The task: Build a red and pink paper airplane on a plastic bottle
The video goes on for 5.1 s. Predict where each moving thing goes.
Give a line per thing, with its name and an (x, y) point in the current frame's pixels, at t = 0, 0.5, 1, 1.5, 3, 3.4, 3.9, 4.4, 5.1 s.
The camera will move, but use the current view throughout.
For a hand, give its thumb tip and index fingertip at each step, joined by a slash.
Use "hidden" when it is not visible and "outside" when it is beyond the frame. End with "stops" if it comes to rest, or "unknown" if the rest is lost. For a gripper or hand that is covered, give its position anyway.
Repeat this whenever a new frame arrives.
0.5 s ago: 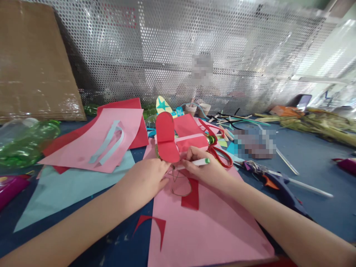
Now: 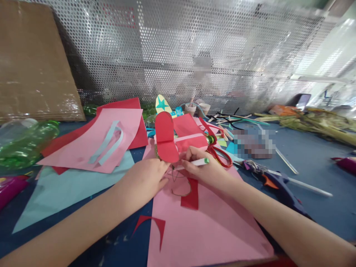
right hand: (182, 163)/(191, 163) (182, 163)/(191, 164) (184, 163)/(191, 163) (187, 156)/(194, 159) (186, 159)/(193, 161) stops

